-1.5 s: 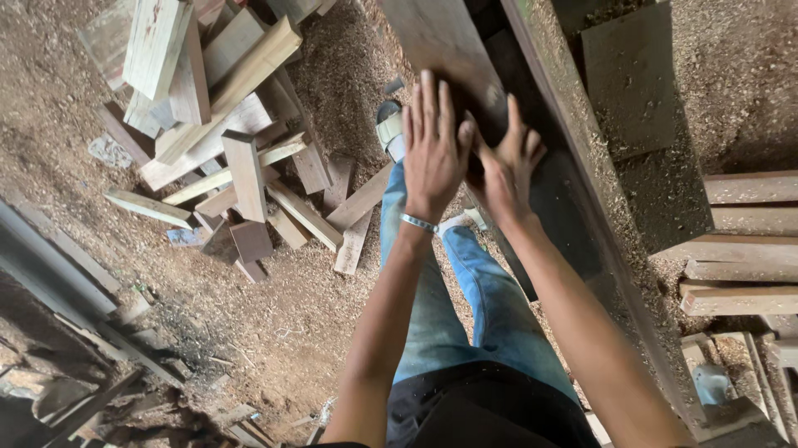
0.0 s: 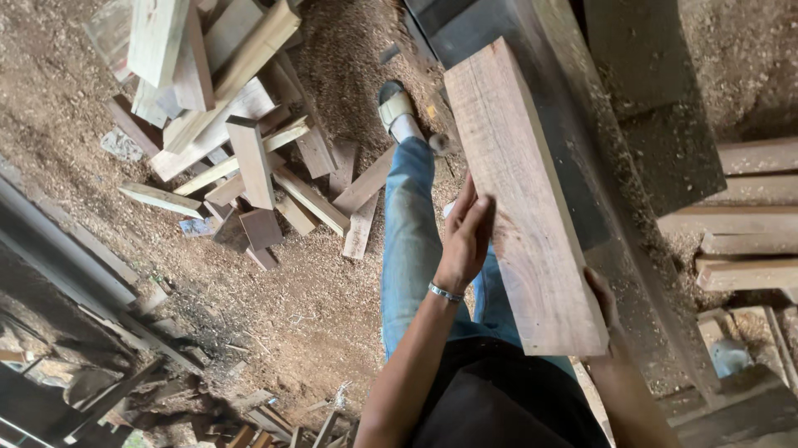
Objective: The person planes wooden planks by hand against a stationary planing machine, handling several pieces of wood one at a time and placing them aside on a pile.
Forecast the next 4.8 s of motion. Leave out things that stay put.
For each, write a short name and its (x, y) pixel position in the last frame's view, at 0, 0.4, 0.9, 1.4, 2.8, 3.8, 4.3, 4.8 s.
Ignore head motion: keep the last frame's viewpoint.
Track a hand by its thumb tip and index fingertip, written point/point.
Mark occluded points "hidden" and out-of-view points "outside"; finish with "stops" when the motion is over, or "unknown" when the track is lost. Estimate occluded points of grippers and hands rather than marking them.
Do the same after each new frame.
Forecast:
pale pinkish wooden plank: (524, 202) (534, 212) (491, 137) (427, 48) outside (575, 232) (577, 256) (544, 238)
left hand: (484, 200)/(476, 168) (516, 253)/(487, 179) (494, 179)/(458, 141) (475, 61)/(445, 15) (292, 6)/outside (552, 302)/(564, 261) (549, 332)/(616, 260) (556, 267)/(597, 256)
right hand: (588, 274)/(552, 265) (593, 299)/(562, 263) (508, 224)/(532, 179) (454, 154)/(468, 114) outside (620, 265)/(573, 251) (653, 292)/(586, 277) (637, 304)/(600, 291)

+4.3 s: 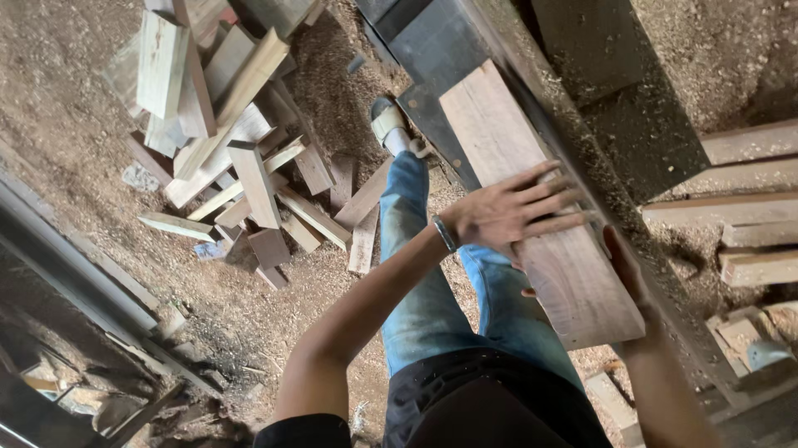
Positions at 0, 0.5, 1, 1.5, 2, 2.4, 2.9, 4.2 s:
pale pinkish wooden plank: (539, 209) (511, 199) (513, 181) (531, 164) (468, 107) (438, 80) (441, 94) (408, 28)
left hand: (516, 289)/(578, 211) (525, 228)/(559, 208) (513, 215)/(520, 171) (508, 123)/(486, 81) (440, 61)/(410, 13) (412, 30)/outside (405, 28)/outside outside
right hand: (611, 235)/(551, 231) (605, 254)/(575, 251) (523, 263)/(545, 227) (526, 226)/(538, 198) (479, 177)/(489, 144) (452, 157)/(458, 121) (443, 156)/(453, 118) (428, 149)/(439, 94)

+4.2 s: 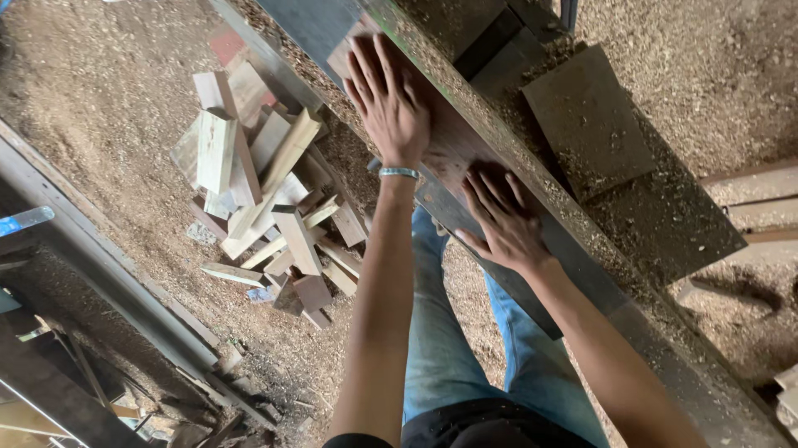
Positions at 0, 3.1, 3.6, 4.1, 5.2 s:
pale pinkish wooden plank: (436, 131) (377, 74) (367, 65) (498, 245) (526, 255)
right hand: (457, 234)/(468, 184) (365, 160)/(380, 91) (398, 125)/(357, 69) (519, 329)/(529, 275) (551, 330)/(560, 289)

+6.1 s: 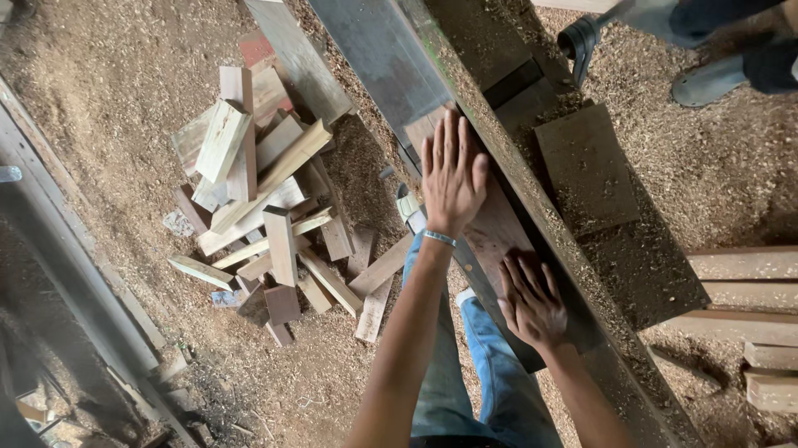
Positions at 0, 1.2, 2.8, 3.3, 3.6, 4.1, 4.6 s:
pale pinkish wooden plank: (490, 221) (415, 105) (370, 43) (358, 20) (362, 28) (393, 107) (391, 149)
left hand: (482, 155)/(459, 117) (397, 50)/(381, 15) unknown
right hand: (504, 296)/(502, 265) (448, 200)/(446, 172) (365, 103)/(376, 52) (397, 133)/(404, 53) (402, 135)/(404, 52) (447, 158)/(431, 172) (405, 215)/(422, 190)

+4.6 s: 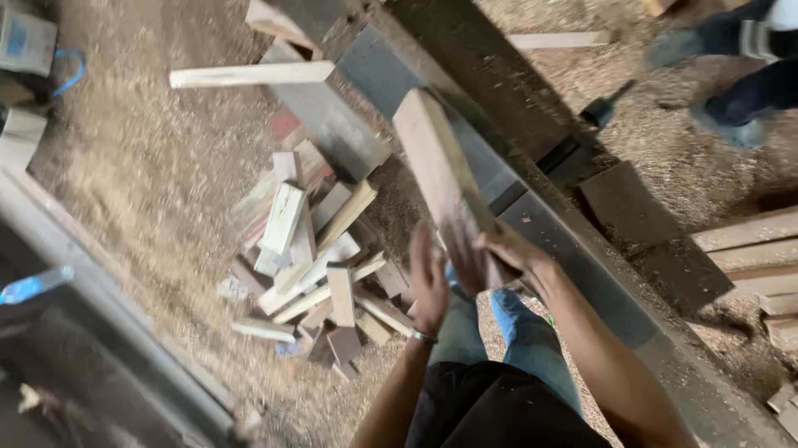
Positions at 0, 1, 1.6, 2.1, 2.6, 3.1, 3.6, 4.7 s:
pale pinkish wooden plank: (451, 189) (370, 245) (467, 221) (412, 232) (394, 259) (391, 250) (388, 249) (401, 254)
left hand: (435, 253)/(422, 228) (404, 254)/(349, 244) (461, 268)/(427, 223) (431, 279)/(382, 250) (413, 295)/(370, 272) (412, 286)/(368, 266) (411, 282)/(367, 266) (418, 292)/(378, 267)
right hand: (474, 242)/(476, 219) (613, 328)/(605, 316) (598, 361)/(592, 355) (579, 373)/(573, 364) (592, 352)/(586, 345) (587, 353)/(581, 345) (585, 358)/(581, 345) (589, 365)/(584, 357)

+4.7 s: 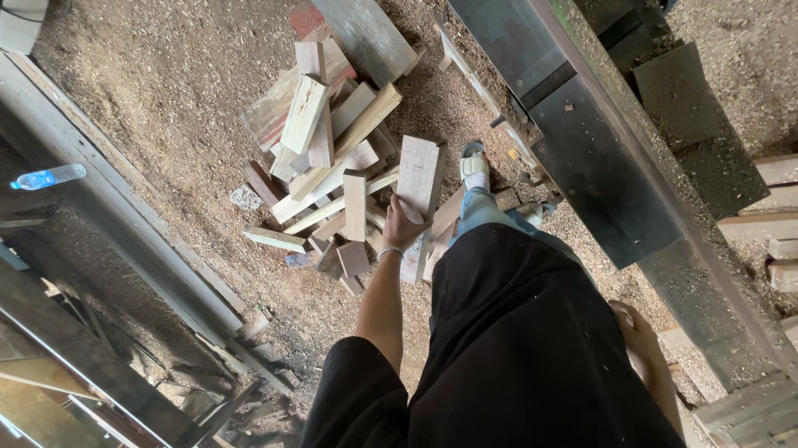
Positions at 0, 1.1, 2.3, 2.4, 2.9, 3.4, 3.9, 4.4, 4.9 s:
pale pinkish wooden plank: (418, 180) outside stops
dark weathered wooden plank: hidden hidden outside outside outside outside (766, 306) (658, 247) (676, 268)
left hand: (433, 222)/(391, 194) (410, 184)/(406, 180) (489, 292)/(479, 281) (497, 293)/(489, 281) (523, 300)/(506, 286) (565, 285)/(567, 275) (697, 310)/(769, 305) (612, 308)/(657, 283) (626, 284)/(677, 268)
right hand: (613, 304)/(606, 297) (627, 338)/(618, 330) (787, 388)/outside outside outside outside (731, 356)/(787, 322) (667, 281)/(677, 252) (683, 298)/(675, 276)

